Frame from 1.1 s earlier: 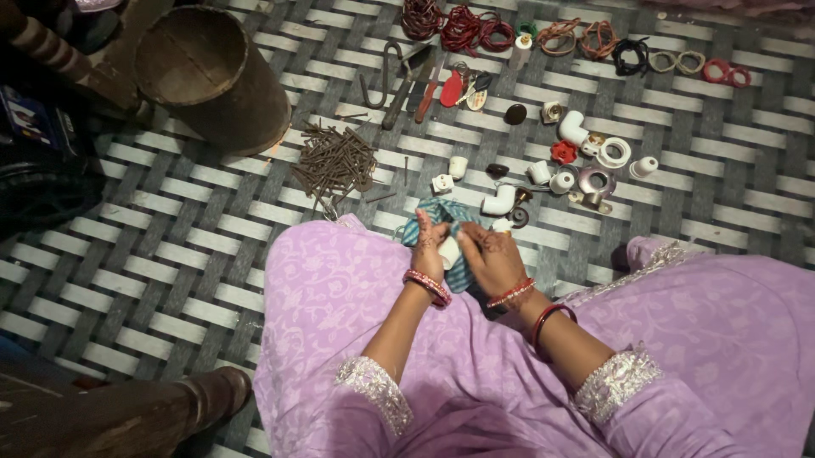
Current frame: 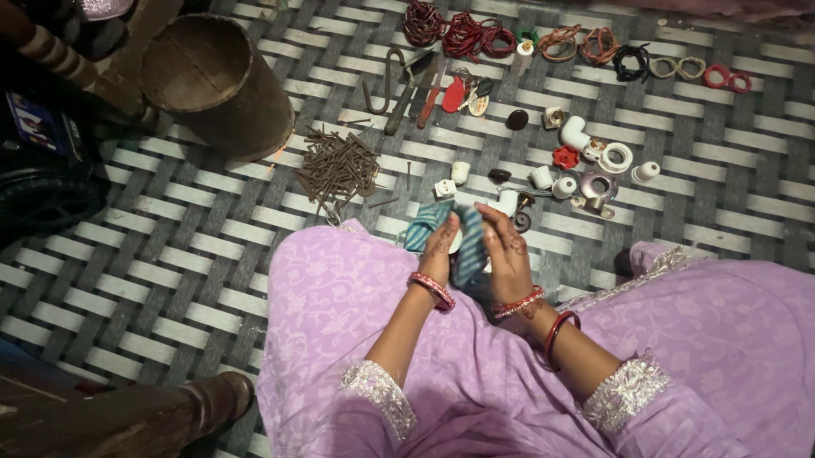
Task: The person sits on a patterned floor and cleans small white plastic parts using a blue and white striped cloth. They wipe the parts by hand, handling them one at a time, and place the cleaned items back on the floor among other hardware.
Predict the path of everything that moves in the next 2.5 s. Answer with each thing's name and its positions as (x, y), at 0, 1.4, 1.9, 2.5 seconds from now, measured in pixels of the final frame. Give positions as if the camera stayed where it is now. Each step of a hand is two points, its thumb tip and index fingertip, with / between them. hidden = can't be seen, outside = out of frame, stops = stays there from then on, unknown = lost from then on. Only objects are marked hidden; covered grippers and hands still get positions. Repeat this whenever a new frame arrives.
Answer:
left hand: (445, 216)/(466, 227) (433, 219)/(451, 222) (426, 219)/(455, 226) (425, 222)/(445, 222)
right hand: (484, 232)/(477, 218) (468, 246)/(458, 230) (461, 255)/(450, 237) (464, 254)/(452, 240)

